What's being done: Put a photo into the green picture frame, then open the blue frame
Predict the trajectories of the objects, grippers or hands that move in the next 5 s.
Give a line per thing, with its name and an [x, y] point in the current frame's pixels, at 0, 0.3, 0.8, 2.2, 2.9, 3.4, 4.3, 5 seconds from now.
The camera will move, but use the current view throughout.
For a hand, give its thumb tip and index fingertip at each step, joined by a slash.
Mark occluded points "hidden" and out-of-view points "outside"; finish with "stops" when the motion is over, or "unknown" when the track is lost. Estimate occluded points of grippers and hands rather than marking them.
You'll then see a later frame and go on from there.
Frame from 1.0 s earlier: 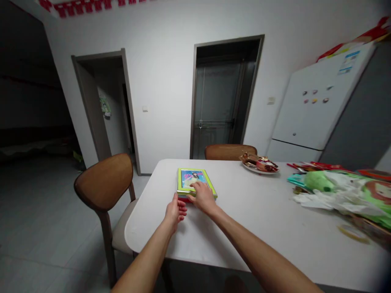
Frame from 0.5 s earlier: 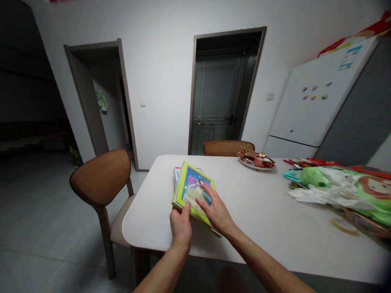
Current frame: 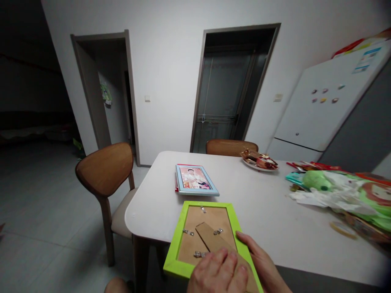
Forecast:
green picture frame: [210, 243] [200, 232] [201, 225] [199, 218] [198, 223] [198, 222] [207, 246] [205, 222]
green frame's brown backing board: [208, 235] [199, 228] [198, 217] [196, 215] [193, 222] [194, 222] [186, 212] [152, 215]
light blue picture frame: [196, 180] [196, 180] [193, 176] [192, 173] stops
pink portrait photo: [195, 179] [195, 179] [192, 175] [191, 171] stops
left hand: [242, 276]/[251, 271] [231, 266]/[232, 253] [228, 254]/[230, 246] [186, 251]/[187, 233] [185, 258]/[187, 241] [185, 256]/[187, 233] [174, 212]/[170, 199] [152, 217]/[152, 204]
right hand: [233, 233]/[217, 226] [219, 227]/[216, 216] [197, 189]/[196, 186] [193, 227]/[189, 223] [191, 201]/[190, 202] [193, 199]/[190, 198] [195, 213]/[193, 203] [223, 218]/[222, 203]

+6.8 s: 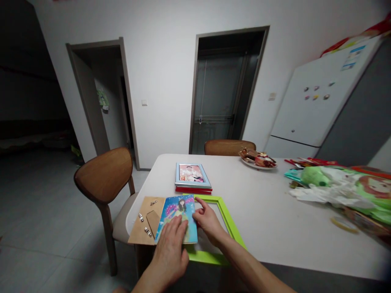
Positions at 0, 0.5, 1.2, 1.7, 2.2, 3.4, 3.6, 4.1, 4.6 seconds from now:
green picture frame: [217, 228] [217, 228] [217, 228] [217, 228] [217, 228] [202, 223] [200, 221] [199, 222] [196, 221]
green frame's brown backing board: [148, 221] [148, 221] [148, 221] [154, 220] [160, 216] [202, 223] [200, 221] [199, 222] [195, 219]
photo of girl in yellow dress: [178, 218] [193, 215] [210, 222] [204, 222] [210, 224] hidden hidden hidden hidden
left hand: [181, 251]/[188, 222] [187, 216]/[186, 207] [202, 255]/[204, 237] [155, 251]/[158, 225] [152, 236]/[155, 220] [197, 265]/[196, 246] [197, 263]/[196, 247] [196, 262]/[195, 236] [196, 263]/[196, 242]
right hand: [193, 214]/[193, 197] [206, 211]/[200, 204] [219, 210]/[214, 207] [200, 216]/[198, 209] [172, 237]/[167, 214] [217, 217]/[212, 215] [215, 215]/[211, 217] [217, 219]/[212, 217] [205, 246]/[198, 247]

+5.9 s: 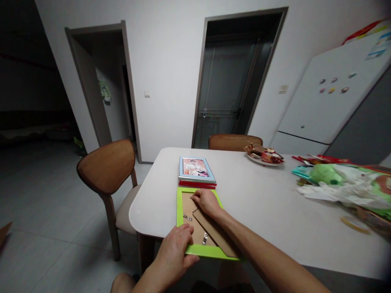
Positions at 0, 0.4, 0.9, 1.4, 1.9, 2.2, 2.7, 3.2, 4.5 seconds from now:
green picture frame: [203, 221] [203, 222] [204, 219] [202, 210] [267, 215] [267, 209] stops
photo of girl in yellow dress: hidden hidden hidden [203, 207] [266, 214] [267, 208] stops
light blue picture frame: [197, 169] [197, 169] [197, 169] [197, 169] [197, 169] [197, 169] [195, 168] [201, 187] [204, 222]
pink portrait photo: [196, 168] [196, 168] [196, 168] [196, 168] [196, 168] [196, 168] [194, 166] [200, 186] hidden
left hand: [196, 262]/[196, 244] [194, 262]/[194, 235] [204, 259]/[207, 233] [197, 218]/[177, 196] [249, 243]/[248, 221] [250, 235]/[253, 221] [195, 194]/[191, 190] [191, 185]/[192, 185] [209, 259]/[214, 239]
right hand: [194, 196]/[194, 199] [193, 188]/[195, 190] [230, 204]/[225, 202] [210, 213]/[206, 204] [284, 213]/[279, 206] [285, 208]/[284, 205] [202, 184]/[200, 174] [205, 188]/[201, 181] [221, 219]/[215, 207]

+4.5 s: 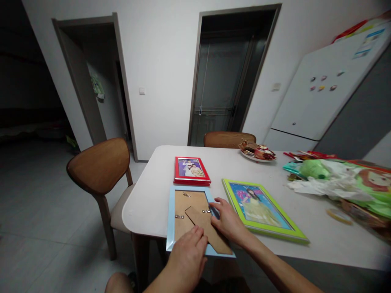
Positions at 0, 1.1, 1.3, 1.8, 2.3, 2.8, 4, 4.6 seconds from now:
light blue picture frame: [197, 220] [193, 217] [195, 219] [194, 218] [193, 217] [199, 240] [207, 214] [202, 220]
blue frame's brown backing board: [195, 216] [191, 216] [191, 218] [191, 215] [192, 216] [179, 209] [143, 212] [143, 212]
pink portrait photo: hidden hidden hidden hidden hidden hidden [192, 202] [167, 213]
left hand: [202, 256]/[207, 236] [184, 255]/[188, 243] [185, 256]/[188, 245] [185, 256]/[188, 241] [182, 256]/[187, 241] [175, 212]/[172, 196] [200, 227]/[206, 204] [152, 227]/[151, 219]
right hand: [214, 216]/[209, 204] [179, 209]/[179, 211] [187, 200]/[183, 198] [201, 241]/[195, 240] [197, 227]/[194, 213] [194, 217]/[188, 204] [212, 205]/[215, 188] [217, 213]/[215, 203]

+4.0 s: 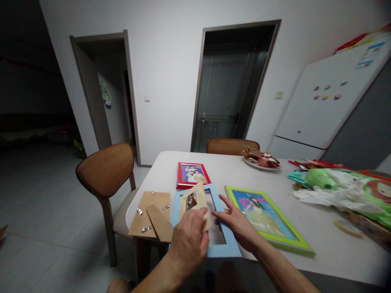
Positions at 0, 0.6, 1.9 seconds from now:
pink portrait photo: [195, 207] [170, 217] [204, 219]
left hand: [202, 232]/[208, 209] [156, 231]/[154, 223] [189, 246]/[192, 228]
right hand: [214, 211]/[218, 194] [220, 220]/[218, 210] [217, 211]/[212, 198]

